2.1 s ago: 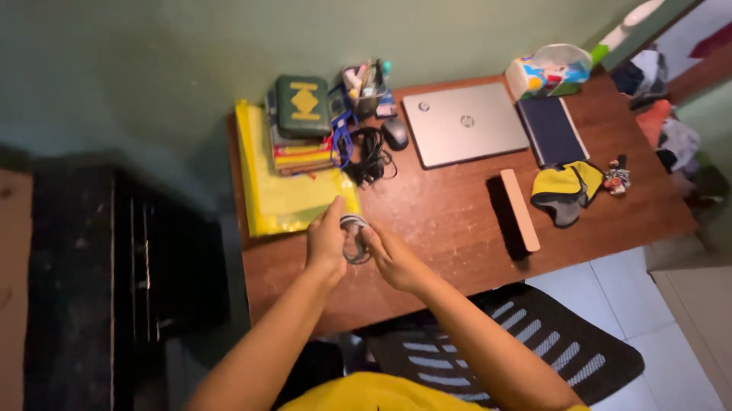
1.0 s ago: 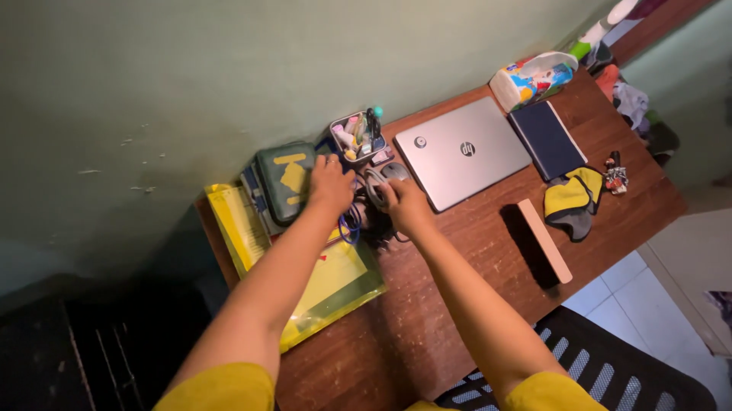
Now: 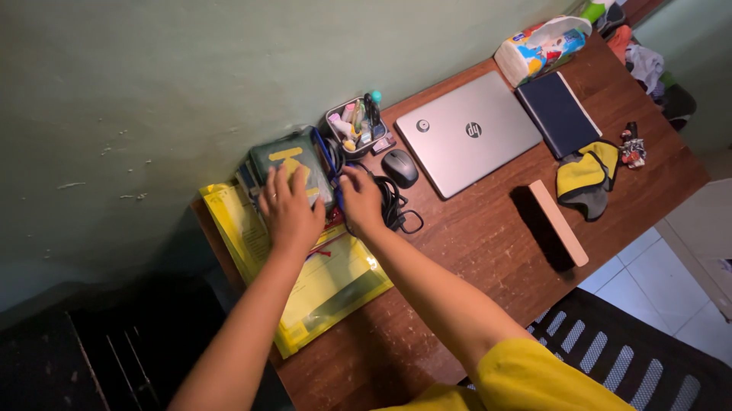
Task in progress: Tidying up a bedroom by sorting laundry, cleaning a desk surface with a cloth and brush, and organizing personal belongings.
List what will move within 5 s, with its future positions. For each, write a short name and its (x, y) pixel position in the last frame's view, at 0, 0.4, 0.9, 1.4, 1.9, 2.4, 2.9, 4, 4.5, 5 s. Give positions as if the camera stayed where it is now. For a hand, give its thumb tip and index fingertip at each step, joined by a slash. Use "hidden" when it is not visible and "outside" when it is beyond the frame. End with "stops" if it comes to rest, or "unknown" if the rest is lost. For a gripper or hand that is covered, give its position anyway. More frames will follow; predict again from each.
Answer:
wooden hand brush: (552, 225) (552, 225) (552, 225) (518, 233) (504, 243) (377, 341) (407, 339) outside outside outside
wooden desk drawer: hidden hidden hidden hidden hidden hidden hidden (673, 256) (613, 207) (619, 221)
left hand: (324, 200)/(302, 166) (322, 213)/(283, 174) (345, 226)/(291, 187) (378, 361)/(357, 329) (333, 410)/outside outside outside (658, 266)/(654, 264) (616, 212)/(609, 214) (602, 206)/(595, 207)
right hand: (345, 175)/(349, 167) (345, 188)/(341, 174) (466, 255)/(464, 243) (516, 278)/(528, 261) (507, 283)/(510, 270) (411, 362)/(406, 356) (419, 391)/(419, 377) outside outside outside

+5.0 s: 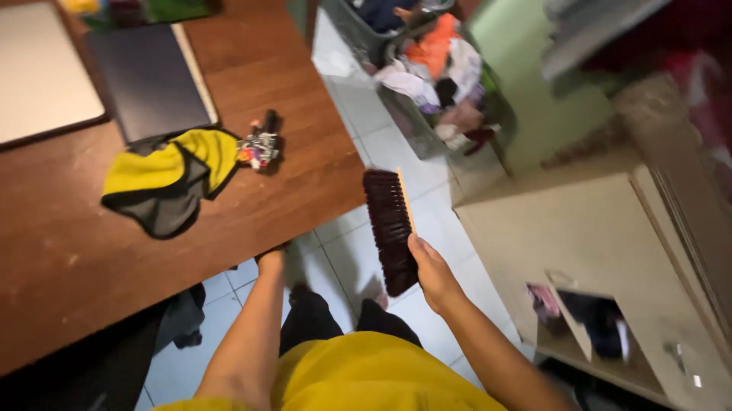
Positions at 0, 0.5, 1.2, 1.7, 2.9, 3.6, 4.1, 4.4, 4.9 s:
wooden hand brush: (392, 231) (325, 152) (319, 170) (319, 170) (307, 173) (284, 169) (350, 118) (270, 151) (344, 19)
yellow and grey cloth: (169, 179) (169, 179) (169, 179) (169, 179) (169, 179) (250, 279) outside (150, 275) (211, 192)
bunch of keys with keychains: (261, 146) (261, 146) (268, 295) hidden hidden hidden hidden hidden hidden
wooden desk drawer: (279, 250) (281, 267) (270, 286) (266, 290) hidden hidden hidden hidden hidden
left hand: (282, 227)/(284, 227) (297, 290)/(299, 287) (297, 296)/(298, 292) (276, 308)/(268, 310) (235, 260)/(233, 251) (215, 308)/(222, 294) outside (96, 311)/(91, 287) (192, 181)/(188, 163)
right hand: (413, 235)/(398, 232) (333, 157)/(342, 147) (285, 293)/(247, 291) (270, 310)/(251, 296) (326, 197)/(324, 151) (311, 191)/(302, 170) (334, 151)/(344, 124) (290, 160)/(297, 137) (332, 51)/(339, 37)

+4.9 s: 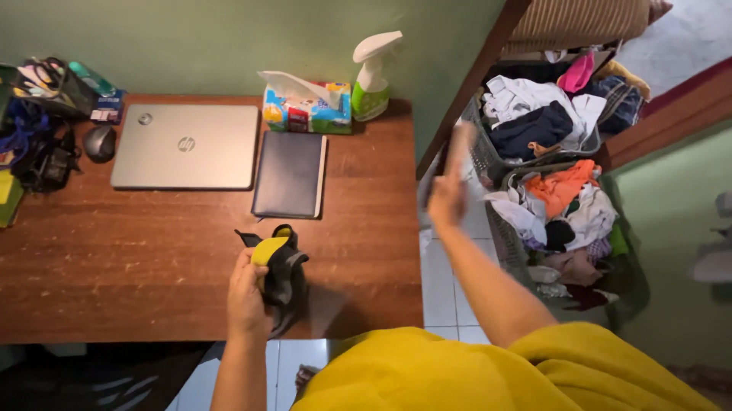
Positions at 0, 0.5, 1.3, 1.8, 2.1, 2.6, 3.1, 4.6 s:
wooden hand brush: (453, 162) (470, 129) (315, 260) (258, 230) (208, 325) (297, 275) (114, 345) outside
yellow and grey cloth: (278, 274) (332, 235) (162, 332) outside outside (183, 369) outside outside
left hand: (264, 268)/(269, 253) (317, 242)/(319, 235) (129, 372)/(122, 356) outside outside outside/(121, 395) outside outside
right hand: (433, 182)/(445, 173) (450, 144)/(465, 128) (356, 265)/(338, 246) (275, 238)/(273, 216) (255, 324)/(240, 304) (315, 291)/(295, 272) (140, 333)/(145, 331) outside

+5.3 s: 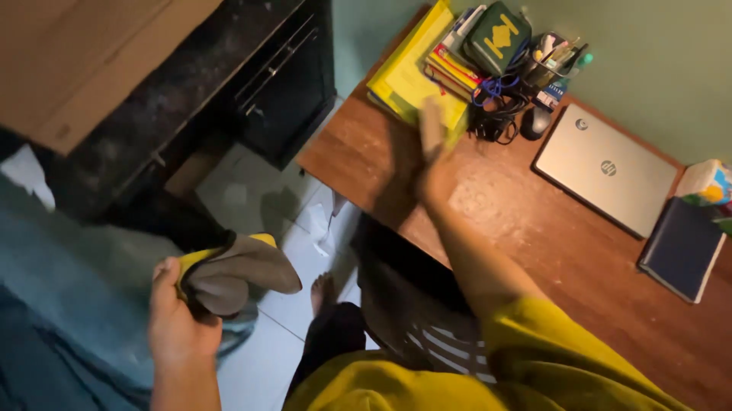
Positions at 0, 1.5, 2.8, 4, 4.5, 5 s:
wooden hand brush: (428, 139) outside outside outside outside outside
yellow and grey cloth: (232, 274) (722, 363) hidden hidden hidden hidden
left hand: (165, 263)/(173, 258) outside unknown
right hand: (424, 153)/(436, 143) outside outside outside outside outside

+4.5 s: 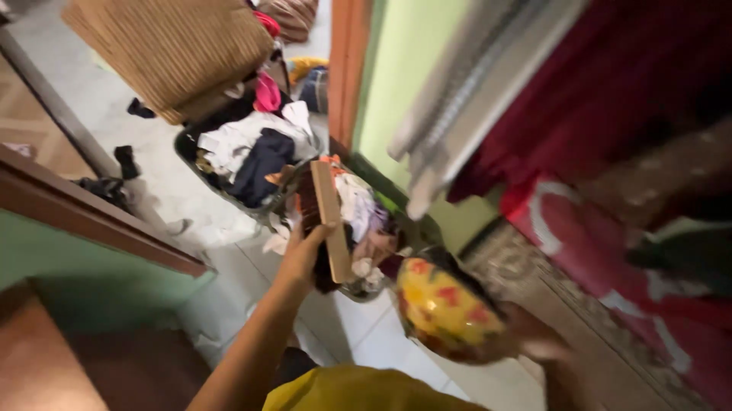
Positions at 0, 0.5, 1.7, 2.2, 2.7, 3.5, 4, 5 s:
wooden hand brush: (326, 223) (152, 219) outside (641, 353) (629, 384) outside outside outside
yellow patterned helmet: (448, 308) (240, 135) hidden hidden hidden hidden hidden hidden
pink patterned garment: outside outside outside outside outside outside (687, 408) hidden
brown patterned mat: (583, 331) (583, 331) (583, 331) (533, 358) (507, 339) (482, 321) stops
left hand: (333, 229)/(333, 216) (146, 203)/(145, 199) (451, 252)/(451, 237) (459, 255)/(432, 239) unknown
right hand: (482, 352)/(465, 324) (300, 158)/(313, 158) outside outside outside outside outside outside

